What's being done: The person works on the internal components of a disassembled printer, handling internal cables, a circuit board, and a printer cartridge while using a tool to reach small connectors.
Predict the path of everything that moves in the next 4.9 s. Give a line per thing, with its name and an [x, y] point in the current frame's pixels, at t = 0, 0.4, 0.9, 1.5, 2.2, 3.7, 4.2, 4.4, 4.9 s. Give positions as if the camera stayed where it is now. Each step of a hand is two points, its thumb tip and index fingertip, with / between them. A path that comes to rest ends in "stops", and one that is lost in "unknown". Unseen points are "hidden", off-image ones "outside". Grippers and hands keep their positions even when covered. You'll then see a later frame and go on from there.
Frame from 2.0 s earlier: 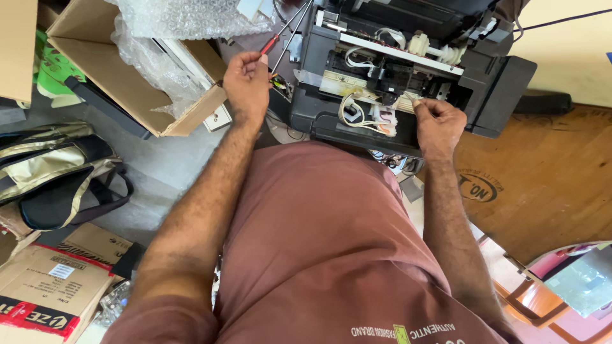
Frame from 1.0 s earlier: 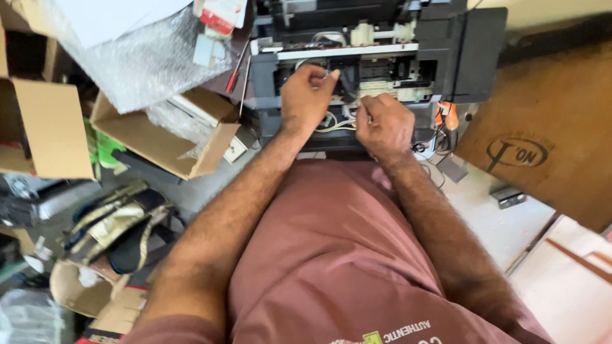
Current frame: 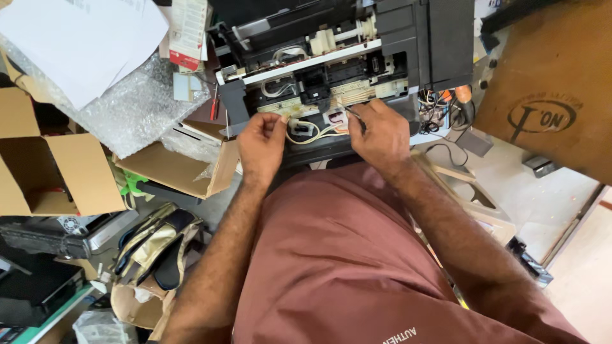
metal tweezers: [352, 114] [342, 107] [353, 100] [352, 98] [348, 87] [334, 98] [342, 101] [352, 109] [362, 110]
left hand: [284, 119]/[281, 121] [271, 162]/[268, 163] [262, 170]/[259, 169] [263, 170]/[261, 168] [267, 172]/[265, 169] [309, 75]/[312, 70] [303, 69]/[307, 74] stops
right hand: [349, 115]/[352, 108] [343, 112]/[344, 104] [352, 102]/[357, 99] [349, 99]/[354, 94] [348, 89]/[352, 86] [339, 103]/[338, 95] [347, 110]/[346, 104] [354, 115]/[353, 110] [355, 107]/[357, 103]

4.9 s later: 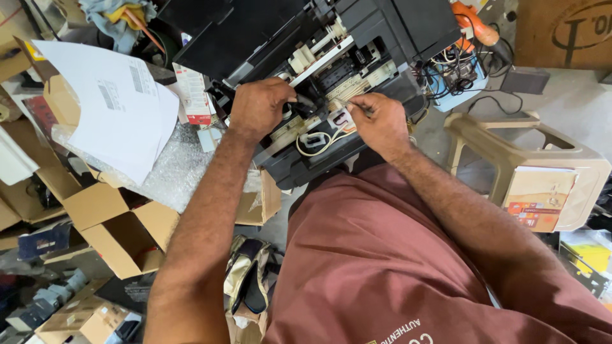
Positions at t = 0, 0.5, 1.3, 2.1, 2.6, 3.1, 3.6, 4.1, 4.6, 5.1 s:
black print head cartridge: [306, 101] [310, 101] [304, 100] [306, 89] [297, 92] [296, 92] [294, 94] [306, 84] [308, 88] [302, 91]
metal tweezers: [360, 106] [352, 112] [290, 142] [324, 117] [302, 119] [316, 124] [329, 130] [343, 136] [341, 129] [339, 130]
left hand: [287, 95]/[292, 95] [299, 84]/[304, 85] [290, 85]/[290, 83] [282, 91]/[293, 86] [295, 113]/[287, 80] [301, 113]/[286, 78] [296, 118]/[282, 81] [311, 101]/[292, 73] [313, 100]/[302, 70] [306, 110]/[291, 76]
right hand: [351, 106]/[352, 101] [345, 112]/[347, 106] [284, 145]/[284, 148] [316, 117]/[315, 104] [318, 148]/[307, 127] [319, 145]/[308, 124] [319, 143]/[308, 123] [353, 136]/[340, 124] [353, 135]/[341, 125] [354, 136]/[344, 120]

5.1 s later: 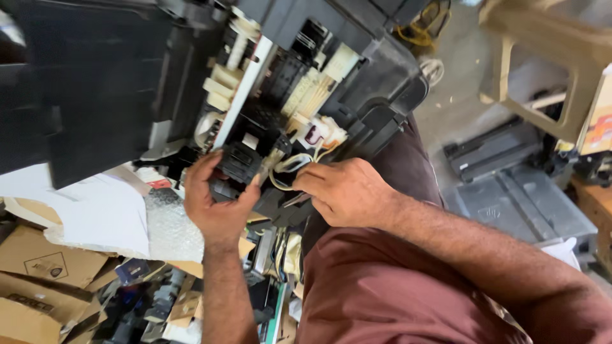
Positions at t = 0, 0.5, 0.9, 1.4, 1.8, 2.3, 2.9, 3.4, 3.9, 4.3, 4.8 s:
black print head cartridge: [240, 162] [244, 161] [249, 157] [243, 163] [229, 167] [229, 168] [222, 182] [263, 135] [260, 147] [261, 136] [259, 142]
metal tweezers: [296, 199] [294, 194] [294, 191] [321, 172] [370, 167] [263, 130] [252, 130] [260, 114] [254, 129] [245, 138] [238, 137]
left hand: [255, 178]/[219, 154] [262, 173]/[225, 156] [266, 169]/[232, 149] [263, 173]/[222, 152] [251, 176]/[210, 152] [258, 182]/[193, 148] [223, 221]/[155, 219] [224, 261]/[211, 264] [252, 182]/[252, 174] [252, 127]/[260, 122] [245, 135]/[259, 135]
right hand: [318, 197]/[299, 186] [313, 194]/[298, 183] [308, 193]/[296, 184] [313, 186]/[314, 179] [359, 184]/[361, 176] [250, 151]/[260, 134] [246, 149]/[257, 134] [265, 134]/[272, 126] [257, 145]/[266, 135] [247, 155]/[257, 141] [242, 152]/[252, 142]

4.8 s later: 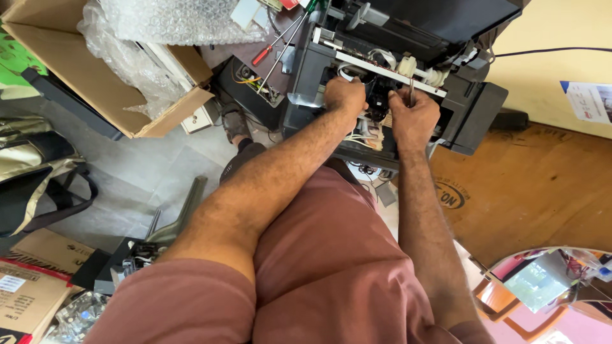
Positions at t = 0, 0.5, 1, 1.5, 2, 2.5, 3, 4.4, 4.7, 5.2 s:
metal tweezers: [411, 92] [421, 93] [425, 94] [425, 95] [403, 107] [402, 109] [412, 102] [418, 92] [411, 91] [411, 92]
left hand: [359, 77]/[359, 87] [354, 92]/[353, 101] [365, 100]/[365, 102] [379, 116]/[374, 98] [369, 98]/[371, 116] [363, 109]/[359, 93] [372, 127]/[368, 114] [362, 103]/[370, 116] [359, 102]/[365, 113] [359, 104]/[370, 111]
right hand: [394, 93]/[397, 97] [402, 93]/[404, 97] [406, 95]/[407, 97] [404, 95]/[404, 99] [390, 103]/[398, 99] [391, 104]/[396, 101] [400, 103]/[401, 102] [396, 97]/[396, 99] [387, 97]/[389, 101] [390, 96]/[392, 104]

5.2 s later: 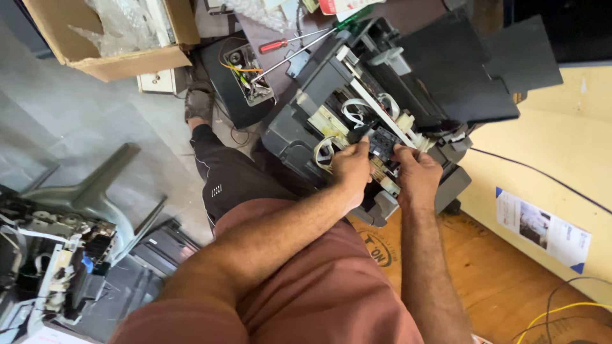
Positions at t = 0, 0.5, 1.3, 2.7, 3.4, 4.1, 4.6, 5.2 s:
black print head cartridge: [382, 143] [382, 138] [391, 123] [381, 101] [413, 89] hidden hidden hidden
metal tweezers: [421, 151] [415, 141] [411, 162] [379, 108] [388, 108] hidden hidden hidden
left hand: [367, 140]/[375, 151] [366, 162]/[397, 116] [371, 131]/[395, 103] [365, 111]/[394, 90] [401, 104]/[424, 80] [402, 116]/[429, 90] [390, 58]/[400, 41] [391, 78]/[403, 59]
right hand: [400, 145]/[398, 153] [395, 136]/[394, 144] [403, 162]/[393, 160] [376, 113]/[382, 98] [386, 106]/[393, 107] [377, 98]/[386, 92] [434, 72]/[431, 60] [431, 96]/[423, 86]

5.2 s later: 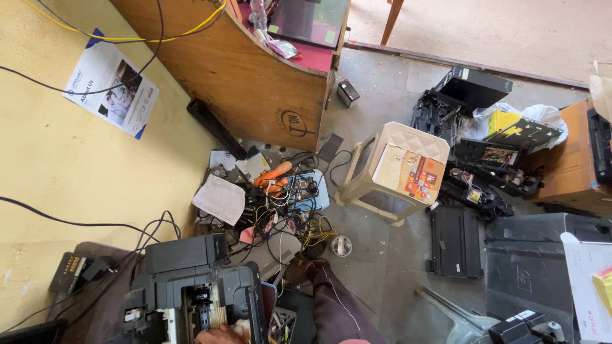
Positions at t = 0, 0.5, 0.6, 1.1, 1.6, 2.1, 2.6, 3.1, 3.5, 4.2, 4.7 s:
black print head cartridge: hidden hidden hidden [218, 338] [222, 333] [219, 330] [209, 337] [210, 338] [210, 332] [208, 341] outside
right hand: [198, 340]/[201, 338] outside/[202, 343] outside/[209, 343] [240, 330]/[234, 323] [231, 340]/[227, 333] [229, 340]/[229, 330] outside/[218, 335] outside/[224, 341] [222, 339]/[223, 333] outside/[220, 342] outside

